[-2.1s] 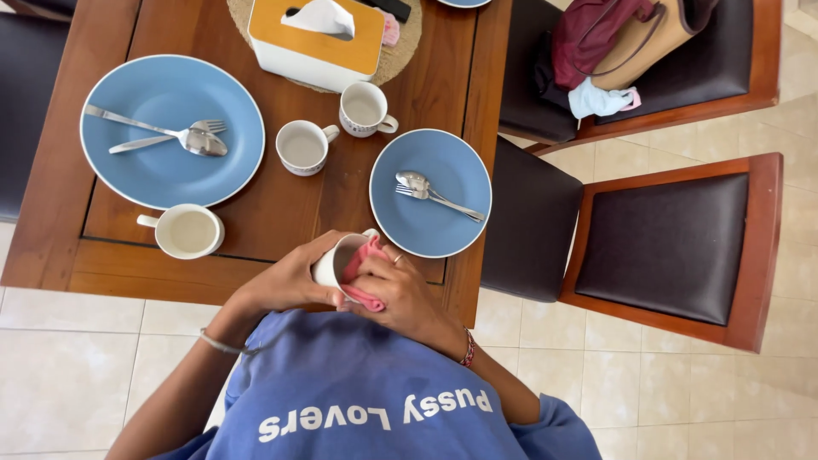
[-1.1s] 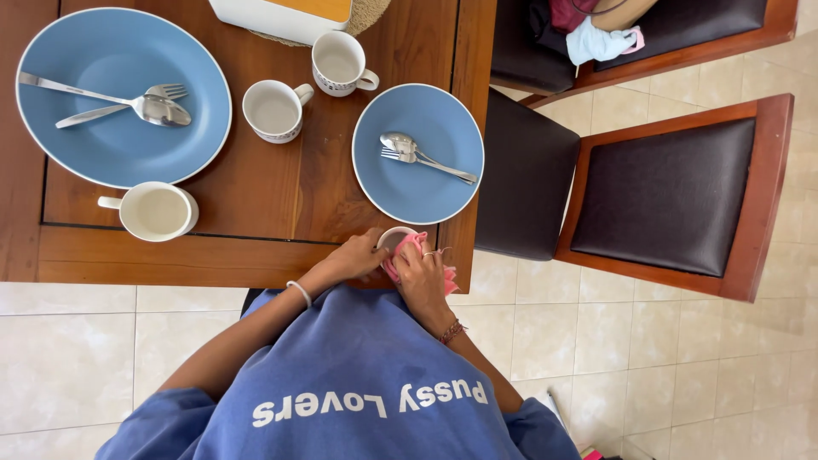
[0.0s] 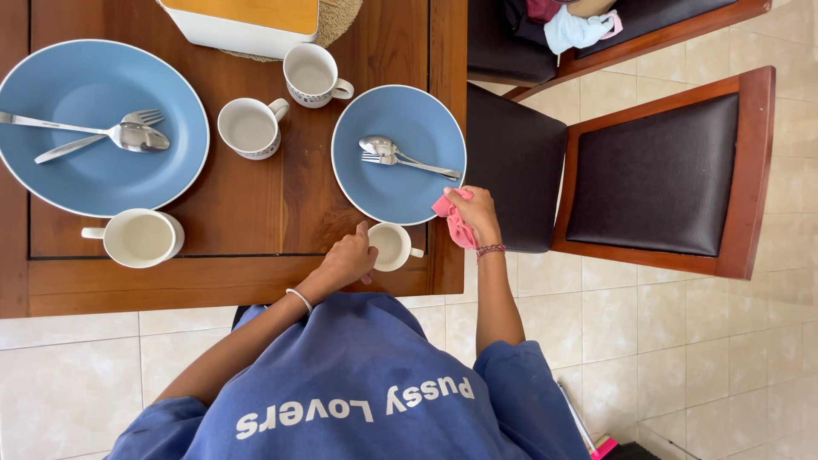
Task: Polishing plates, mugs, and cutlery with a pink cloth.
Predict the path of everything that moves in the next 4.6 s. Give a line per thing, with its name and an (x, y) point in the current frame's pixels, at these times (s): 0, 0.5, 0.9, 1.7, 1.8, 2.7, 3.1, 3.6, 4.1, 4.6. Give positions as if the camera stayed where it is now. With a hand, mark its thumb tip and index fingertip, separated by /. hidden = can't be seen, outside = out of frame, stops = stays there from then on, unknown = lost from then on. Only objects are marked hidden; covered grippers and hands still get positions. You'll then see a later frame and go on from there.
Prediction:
pink cloth: (455, 217) (445, 212) (447, 194) (368, 227) (361, 238) (293, 232) (306, 231) (477, 225) (312, 257) (435, 188)
small plain white mug: (389, 247) (374, 266) stops
white mug with black pattern: (249, 128) (249, 128) (249, 128) (272, 179) (277, 192) (296, 275) (281, 242) (254, 219) (293, 237) (239, 221)
small blue plate: (399, 155) (388, 148) (369, 162) stops
left hand: (371, 249)/(361, 224) (372, 249)/(354, 215) (322, 208)/(291, 182) (272, 218)/(256, 202) (274, 242)/(242, 191) (333, 285)/(283, 214) (293, 273)/(266, 213) (268, 254)/(198, 186) (276, 252)/(288, 212) (262, 267)/(223, 181)
right hand: (445, 188)/(451, 201) (437, 182)/(446, 193) (445, 172)/(452, 155) (367, 203)/(360, 181) (360, 217)/(352, 175) (321, 358)/(309, 275) (277, 342)/(282, 277) (396, 257)/(418, 211) (274, 344)/(282, 250) (431, 227)/(444, 207)

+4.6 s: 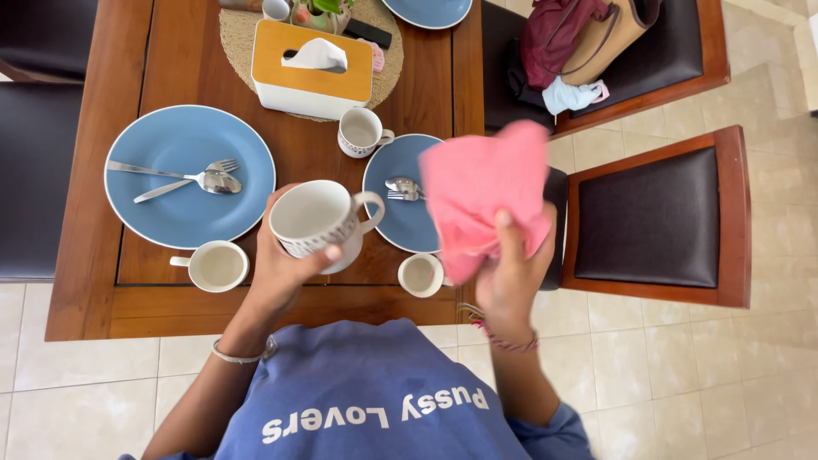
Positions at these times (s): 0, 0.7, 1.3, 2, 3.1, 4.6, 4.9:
pink cloth: (483, 194) (445, 203) (406, 230) (403, 209) (369, 190) (372, 187) (343, 192)
white mug with black pattern: (317, 226) (301, 209) (337, 253) (317, 247) (341, 261) (371, 261) (372, 257)
left hand: (349, 255)/(314, 190) (321, 235)/(288, 171) (355, 294)/(337, 205) (298, 265)/(333, 209) (362, 312)/(324, 201) (329, 284)/(309, 291) (351, 303)/(315, 287)
right hand: (481, 224)/(489, 210) (461, 226)/(460, 198) (404, 270)/(420, 203) (398, 258)/(396, 255) (403, 232)/(370, 218) (435, 213)/(371, 211) (408, 202)/(363, 215)

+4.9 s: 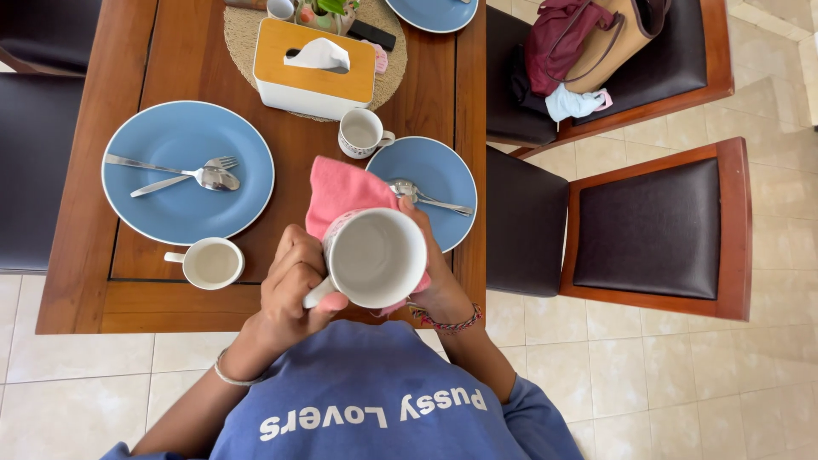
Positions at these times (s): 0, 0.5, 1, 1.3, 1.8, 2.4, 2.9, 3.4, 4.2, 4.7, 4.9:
pink cloth: (348, 192) (451, 183) (374, 284) (427, 201) (376, 267) (389, 306) (388, 224) (440, 226) (368, 305) (421, 215) (394, 237)
white mug with black pattern: (374, 257) (324, 226) (341, 233) (343, 249) (352, 267) (339, 236) (347, 247) (379, 240) (389, 243) (391, 252) (355, 239)
left hand: (353, 302)/(317, 285) (276, 215)/(273, 243) (347, 236)/(309, 264) (318, 227)/(295, 253) (342, 230)/(320, 254) (352, 261)/(325, 278) (307, 213)/(295, 243) (317, 204)/(312, 236) (354, 228)/(320, 252) (359, 219)/(336, 243) (342, 211)/(322, 237)
right hand: (412, 203)/(366, 214) (455, 210)/(435, 204) (347, 311)/(358, 278) (396, 262)/(387, 246) (393, 302)/(368, 283) (398, 278)/(357, 256) (415, 266)/(425, 206) (395, 302)/(414, 251) (396, 244)/(375, 240) (480, 258)/(443, 259) (362, 308)/(383, 249)

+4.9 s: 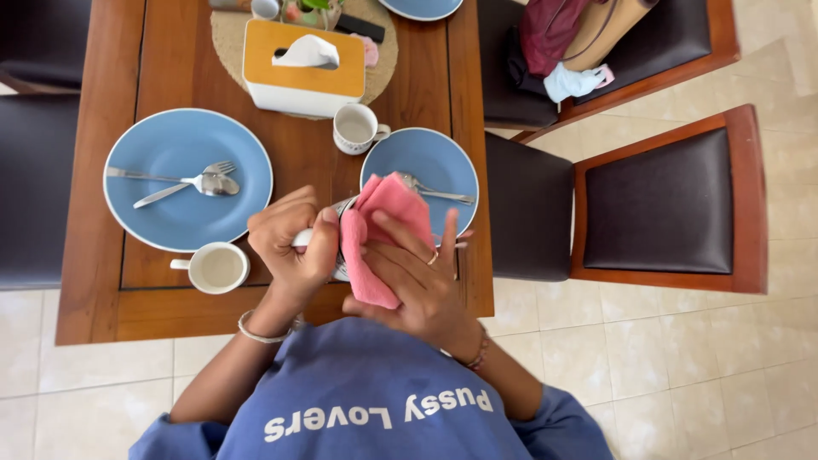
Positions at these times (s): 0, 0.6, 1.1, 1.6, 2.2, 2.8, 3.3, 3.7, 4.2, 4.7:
pink cloth: (381, 233) (417, 236) (301, 198) (265, 122) (385, 102) (448, 129) (468, 4) outside outside (457, 108)
white mug with black pattern: (343, 236) (352, 243) (301, 221) (282, 171) (363, 160) (396, 112) (441, 38) (425, 29) (419, 19) (418, 35)
left hand: (327, 209)/(309, 237) (320, 207)/(305, 236) (245, 167)/(228, 198) (216, 85)/(196, 116) (337, 83)/(332, 113) (418, 97)/(393, 112) (404, 81)/(402, 65) (400, 83)/(400, 69) (398, 114)/(398, 99) (355, 122)/(355, 108)
right hand: (353, 305)/(371, 245) (410, 292)/(431, 256) (309, 244)/(304, 221) (290, 160)/(265, 136) (374, 153)/(396, 122) (431, 93)/(424, 95) (457, 2)/outside outside outside (435, 107)/(440, 109)

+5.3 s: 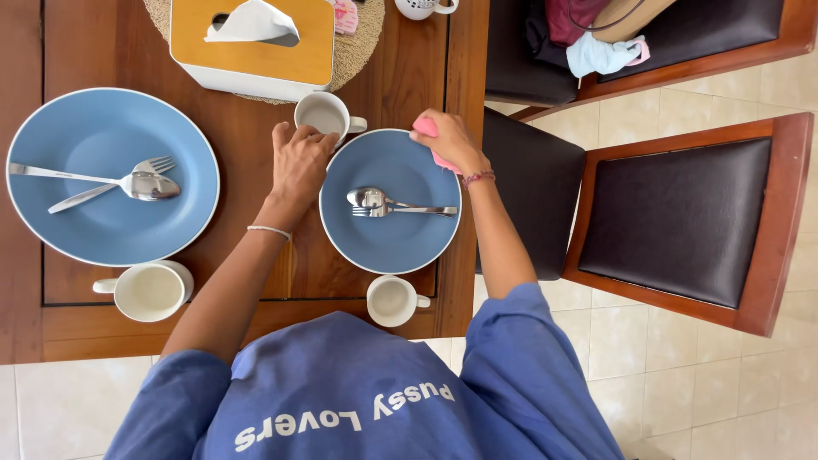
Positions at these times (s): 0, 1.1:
pink cloth: (435, 141) (449, 288)
white mug with black pattern: (322, 119) (322, 179)
left hand: (327, 147)/(333, 135) (316, 223)/(327, 217)
right hand: (412, 137)/(420, 127) (428, 276)/(446, 242)

